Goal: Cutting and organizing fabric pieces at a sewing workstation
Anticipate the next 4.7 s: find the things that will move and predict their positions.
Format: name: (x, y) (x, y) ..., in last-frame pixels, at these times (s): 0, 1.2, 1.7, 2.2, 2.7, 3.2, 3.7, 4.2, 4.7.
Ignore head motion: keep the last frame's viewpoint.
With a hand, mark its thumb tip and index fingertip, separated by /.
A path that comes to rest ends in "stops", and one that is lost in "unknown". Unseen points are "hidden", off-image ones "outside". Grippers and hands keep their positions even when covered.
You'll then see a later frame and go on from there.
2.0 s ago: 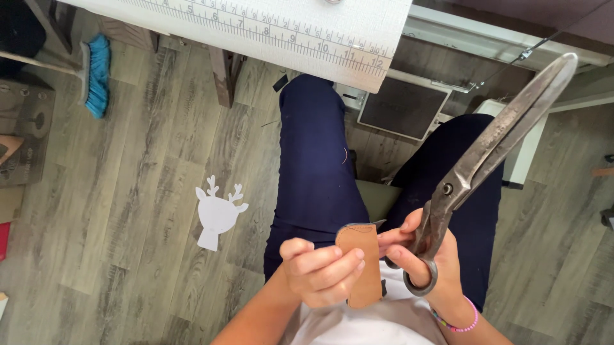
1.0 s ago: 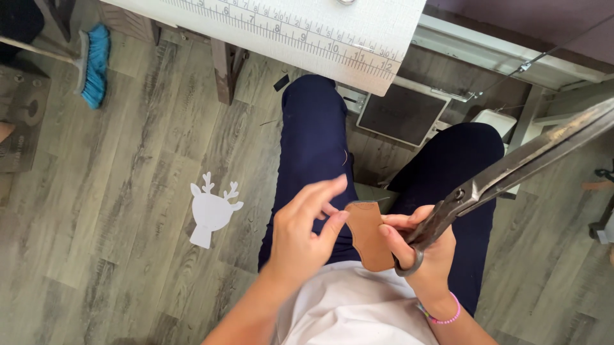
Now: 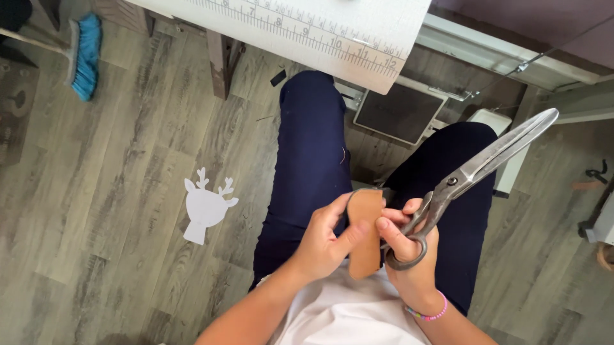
tan leather piece with dark lining: (365, 234) (316, 265) (315, 264) (312, 265) (307, 268) (311, 268) (325, 253) (326, 197) (306, 180)
large metal tailor's shears: (456, 184) (367, 249) (368, 248) (361, 248) (362, 248) (390, 219) (428, 182) (417, 186) (371, 233)
left hand: (365, 223)/(368, 196) (333, 239)/(338, 231) (331, 234)/(337, 231) (330, 233)/(336, 232) (326, 235)/(336, 232) (334, 239)/(340, 235) (327, 224)/(335, 213) (341, 228)/(347, 202) (322, 208)/(319, 222)
right hand: (382, 223)/(408, 214) (421, 321)/(383, 287) (414, 315)/(386, 287) (413, 317)/(382, 288) (393, 308)/(383, 287) (396, 295)/(387, 262) (374, 232)/(397, 221) (366, 235)/(387, 220) (419, 300)/(384, 277)

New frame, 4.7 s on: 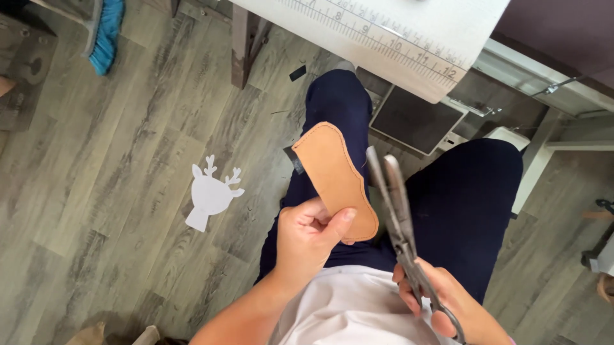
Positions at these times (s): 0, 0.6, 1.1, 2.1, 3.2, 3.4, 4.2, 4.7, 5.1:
tan leather piece with dark lining: (335, 182) (336, 193) (337, 196) (249, 169) (201, 171) (213, 173) (273, 170) (274, 172) (281, 176)
large metal tailor's shears: (403, 244) (398, 244) (393, 244) outside outside outside stops
small silver scissors: hidden hidden hidden outside hidden hidden (336, 214) stops
left hand: (350, 212)/(344, 226) (357, 222)/(351, 228) (357, 222)/(353, 230) (273, 174)/(273, 162) (230, 174)/(228, 160) (244, 180)/(245, 167) (304, 200)/(291, 173) (305, 201)/(292, 173) (311, 204)/(302, 176)
right hand: (447, 318)/(401, 288) (450, 322)/(407, 288) (444, 317)/(403, 283) outside unknown

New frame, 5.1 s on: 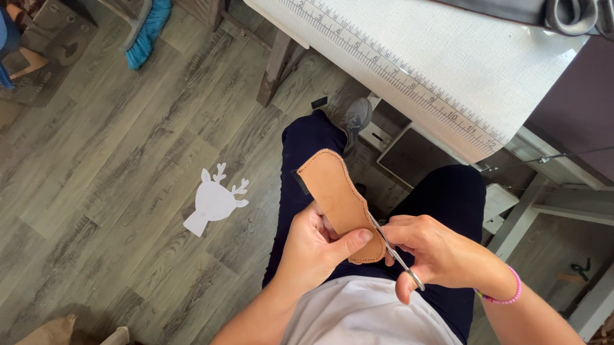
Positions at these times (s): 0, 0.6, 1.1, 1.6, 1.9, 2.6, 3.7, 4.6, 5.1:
tan leather piece with dark lining: (341, 206) (339, 201) (346, 206) (343, 206) (346, 215) (348, 216) (354, 223) (334, 221) (327, 225)
small silver scissors: (388, 244) (385, 239) (386, 245) (380, 237) (380, 236) (378, 228) (383, 233) (449, 217) (459, 226)
left hand: (367, 234)/(357, 208) (358, 220)/(357, 211) (362, 222)/(360, 215) (360, 222)/(357, 217) (363, 230)/(361, 225) (366, 230)/(363, 227) (370, 237)/(364, 239) (359, 227)/(356, 230) (354, 230)/(350, 208)
right hand: (404, 296)/(384, 261) (402, 288)/(389, 260) (398, 290)/(383, 259) (388, 287)/(381, 259) (391, 291)/(386, 257) (383, 289)/(392, 258) (396, 300)/(395, 262) (392, 241)/(409, 221) (402, 247)/(416, 221)

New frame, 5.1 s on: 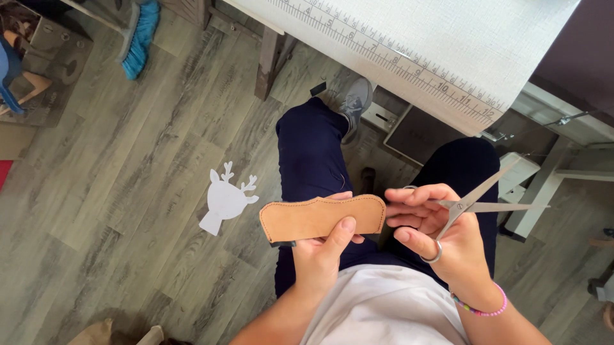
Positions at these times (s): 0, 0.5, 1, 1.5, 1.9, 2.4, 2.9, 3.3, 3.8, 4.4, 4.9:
tan leather piece with dark lining: (322, 218) (319, 223) (321, 243) (303, 247) (339, 195) (377, 208) (373, 223) (375, 217) (339, 232) (348, 241) (363, 251)
large metal tailor's shears: outside outside outside outside outside outside outside outside outside (374, 236) (383, 245)
small silver scissors: (460, 207) (461, 211) outside hidden hidden hidden hidden hidden hidden hidden hidden
left hand: (350, 220)/(345, 197) (347, 222)/(345, 208) (316, 223)/(317, 220) (281, 229)/(293, 232) (358, 211)/(351, 197) (392, 219)/(383, 210) (365, 214)/(359, 168) (359, 193)/(359, 185) (330, 206)/(323, 200) (333, 212)/(311, 202) (348, 222)/(314, 228)
right hand: (399, 234)/(413, 206) (415, 242)/(415, 179) outside (424, 51)/(432, 42) (370, 223)/(362, 202) (401, 230)/(400, 210) (390, 250)/(393, 236) outside outside (405, 308)/(359, 227) (435, 325)/(362, 253)

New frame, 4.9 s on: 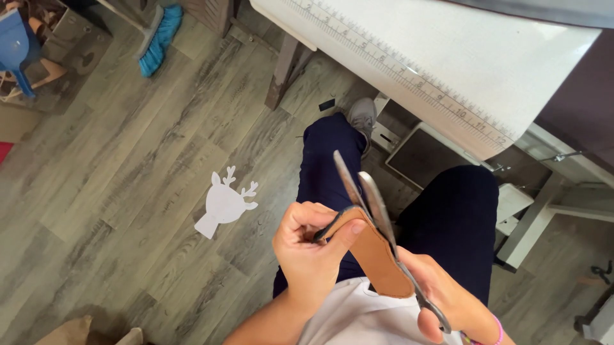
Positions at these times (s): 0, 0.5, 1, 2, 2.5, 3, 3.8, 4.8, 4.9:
tan leather piece with dark lining: (372, 252) (378, 259) (378, 258) (376, 266) (376, 270) (378, 268) (370, 268) (356, 268) (358, 267)
large metal tailor's shears: (391, 247) (399, 251) (397, 252) (394, 253) (395, 248) (393, 248) (456, 177) (428, 231) (404, 241)
left hand: (359, 224)/(327, 226) (365, 230)/(332, 233) (363, 230)/(330, 230) (371, 234)/(339, 232) (372, 234)/(339, 233) (376, 231)/(348, 227) (368, 248)/(345, 236) (350, 231)/(342, 214) (352, 229)/(343, 217)
right hand: (439, 322)/(367, 257) (448, 330)/(411, 292) (433, 325)/(412, 284) (429, 315)/(384, 277) (403, 305)/(388, 281) (434, 314)/(378, 239) (382, 251)/(413, 232) (441, 298)/(406, 250) (437, 317)/(385, 267)

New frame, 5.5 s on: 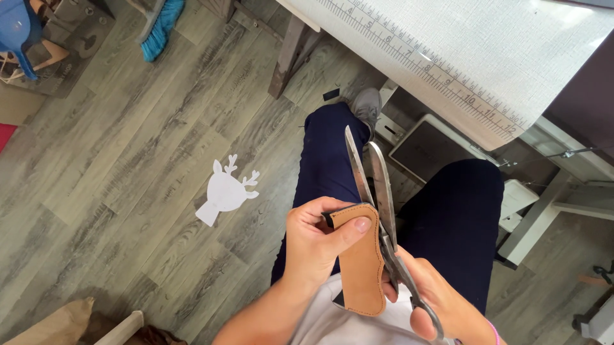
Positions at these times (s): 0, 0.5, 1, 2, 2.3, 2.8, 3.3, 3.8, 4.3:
tan leather piece with dark lining: (359, 259) (356, 261) (352, 270) (340, 279) (334, 282) (324, 288) (335, 273) (348, 221) (341, 212)
large metal tailor's shears: (387, 240) (388, 242) (391, 246) (393, 252) (394, 256) (393, 261) (401, 249) (427, 211) (467, 178)
left hand: (367, 221)/(361, 213) (366, 220)/(357, 213) (368, 228)/(360, 224) (368, 240)/(361, 235) (368, 245)/(359, 240) (361, 256)/(364, 245) (362, 240)/(356, 231) (362, 242)/(364, 244) (343, 253)/(336, 232)
right hand: (430, 318)/(395, 292) (430, 319)/(377, 275) (433, 322)/(391, 288) (437, 331)/(402, 289) (434, 320)/(407, 294) (430, 306)/(413, 303) (429, 307)/(408, 288) (383, 279)/(403, 250) (386, 239)/(419, 225)

